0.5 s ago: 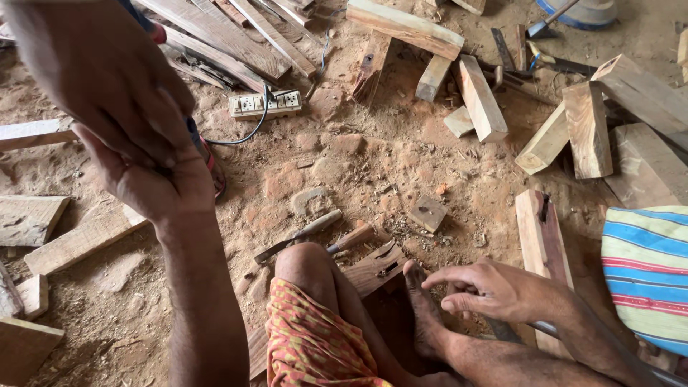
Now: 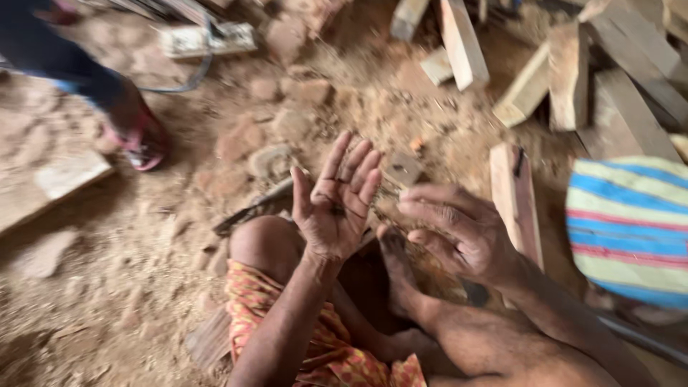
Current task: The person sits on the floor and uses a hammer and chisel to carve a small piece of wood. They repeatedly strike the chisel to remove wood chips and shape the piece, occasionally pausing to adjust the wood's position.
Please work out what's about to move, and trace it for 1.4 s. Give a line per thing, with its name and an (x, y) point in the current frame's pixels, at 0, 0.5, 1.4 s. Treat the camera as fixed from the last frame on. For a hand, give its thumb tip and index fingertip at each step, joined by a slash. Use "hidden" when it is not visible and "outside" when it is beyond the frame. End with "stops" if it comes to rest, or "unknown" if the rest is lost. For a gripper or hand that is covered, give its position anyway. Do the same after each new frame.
small dark nails: (334, 204) (371, 215) hidden
left hand: (291, 168)/(348, 136) (332, 178)/(376, 148) (346, 180)/(404, 191)
right hand: (413, 236)/(407, 208) (380, 237)/(377, 209) (377, 220)/(381, 220)

